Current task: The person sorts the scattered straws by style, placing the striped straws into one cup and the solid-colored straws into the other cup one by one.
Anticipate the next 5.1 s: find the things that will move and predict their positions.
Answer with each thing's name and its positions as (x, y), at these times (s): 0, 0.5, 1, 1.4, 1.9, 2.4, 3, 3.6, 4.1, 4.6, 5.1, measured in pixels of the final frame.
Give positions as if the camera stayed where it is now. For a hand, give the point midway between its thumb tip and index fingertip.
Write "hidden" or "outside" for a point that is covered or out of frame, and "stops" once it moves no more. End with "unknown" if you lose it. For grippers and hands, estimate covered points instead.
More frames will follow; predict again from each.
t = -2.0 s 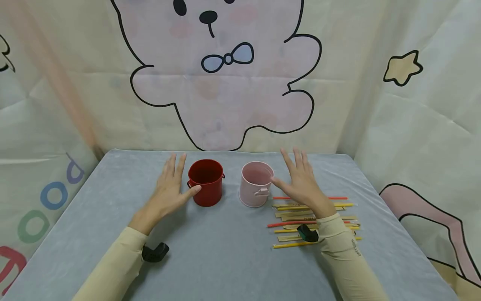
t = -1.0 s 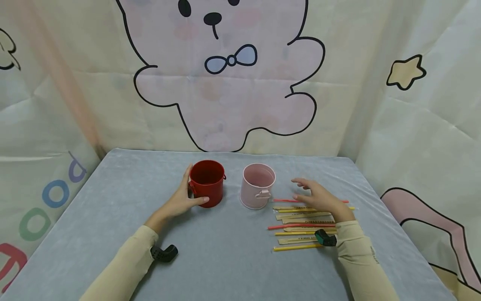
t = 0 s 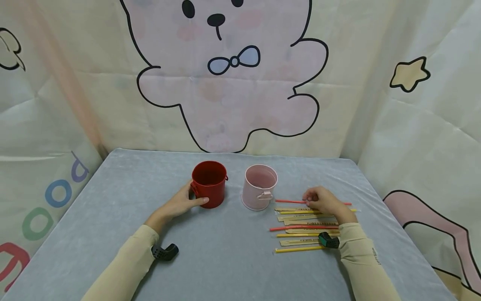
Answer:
red straw: (313, 202) (313, 193) (312, 171) (315, 161) (309, 143) (284, 146) (255, 157) (242, 166) (237, 171) (230, 175) (230, 175)
right hand: (309, 204) (315, 195) (318, 174) (319, 161) (309, 146) (283, 147) (258, 158) (245, 167) (240, 173) (238, 174) (250, 176)

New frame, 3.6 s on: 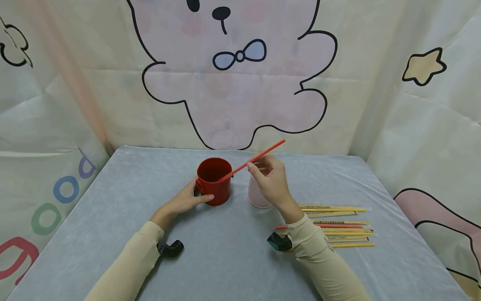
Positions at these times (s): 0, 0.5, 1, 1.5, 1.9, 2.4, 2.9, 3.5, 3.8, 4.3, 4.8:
red straw: (248, 163) (243, 168) (236, 172) stops
yellow straw: (326, 210) (326, 210) (326, 210) (326, 210) (326, 210) (326, 210) (326, 210) (328, 211) (327, 211) (325, 208) (322, 197)
right hand: (251, 164) (245, 170) (244, 171) (256, 173) (277, 178) (305, 189) (311, 203) (316, 214) (317, 215) (315, 211) (312, 197)

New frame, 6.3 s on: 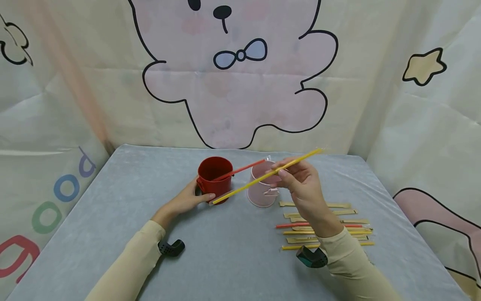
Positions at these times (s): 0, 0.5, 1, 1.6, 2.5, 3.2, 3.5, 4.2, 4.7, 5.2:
red straw: (236, 171) (240, 161) (236, 155) (228, 149) stops
yellow straw: (267, 176) (259, 154) (251, 144) (233, 145) (221, 148) stops
right hand: (282, 169) (278, 144) (266, 130) (243, 131) (224, 143) (248, 143) (267, 161) (293, 202) (308, 224) (313, 227)

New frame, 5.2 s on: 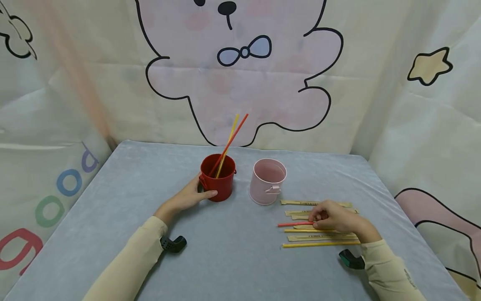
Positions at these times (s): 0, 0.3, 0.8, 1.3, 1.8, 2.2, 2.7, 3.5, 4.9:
red straw: (319, 223) (320, 224) (319, 218) (322, 200) (329, 177) (320, 154) (296, 140) (274, 138) (242, 150)
right hand: (315, 226) (316, 226) (315, 220) (321, 201) (332, 177) (323, 154) (301, 136) (281, 133) (250, 147)

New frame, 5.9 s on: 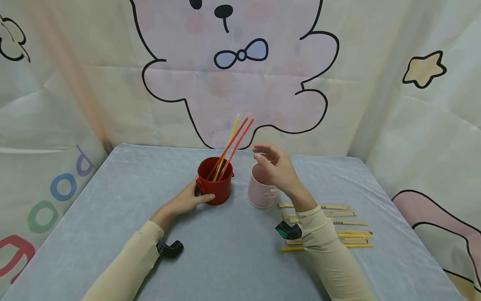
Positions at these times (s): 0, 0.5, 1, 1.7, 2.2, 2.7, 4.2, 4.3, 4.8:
yellow straw: (327, 233) (327, 233) (327, 233) (325, 234) (326, 234) (327, 233) (320, 208) (317, 204) (299, 190)
right hand: (259, 152) (286, 174) (308, 211) (318, 236) (316, 237) (316, 236) (315, 205) (314, 201) (297, 184)

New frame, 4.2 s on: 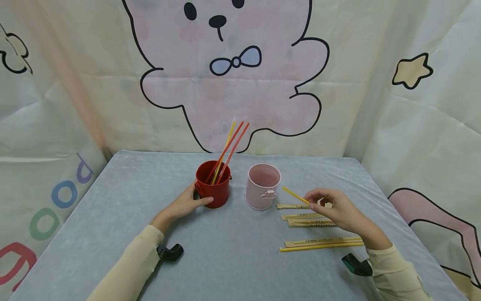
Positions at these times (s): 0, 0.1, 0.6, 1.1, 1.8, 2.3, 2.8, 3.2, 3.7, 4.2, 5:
yellow straw: (314, 207) (311, 203) (293, 189) (278, 175) (271, 152) (268, 147) (245, 159) (235, 167) (236, 165) stops
right hand: (311, 204) (309, 201) (291, 184) (278, 170) (275, 146) (277, 141) (251, 155) (239, 165) (240, 163) (260, 145) (289, 177)

